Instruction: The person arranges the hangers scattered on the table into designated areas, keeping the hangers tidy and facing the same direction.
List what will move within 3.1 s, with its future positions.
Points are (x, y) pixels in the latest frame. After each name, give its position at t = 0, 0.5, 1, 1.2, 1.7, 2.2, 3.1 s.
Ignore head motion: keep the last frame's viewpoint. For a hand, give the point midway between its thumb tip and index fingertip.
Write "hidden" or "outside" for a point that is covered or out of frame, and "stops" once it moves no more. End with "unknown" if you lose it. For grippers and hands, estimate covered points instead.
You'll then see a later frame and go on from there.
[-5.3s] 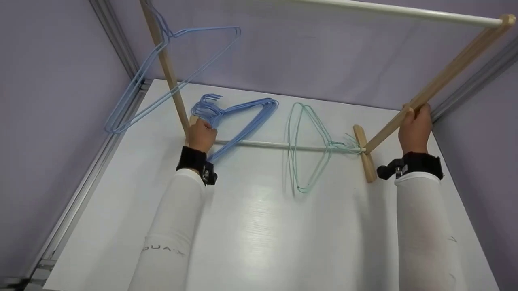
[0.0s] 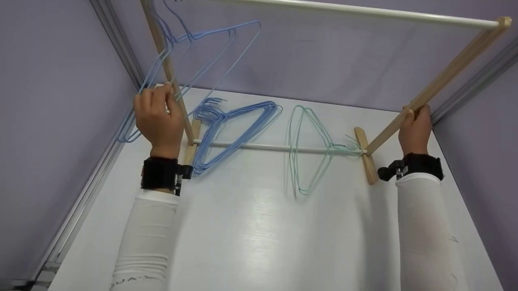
blue wire hanger: (203, 62) (191, 65) (188, 67) (187, 67) (181, 69) stops
left hand: (171, 88) (164, 92) (159, 90) (157, 90) (151, 94) (159, 103) (202, 127)

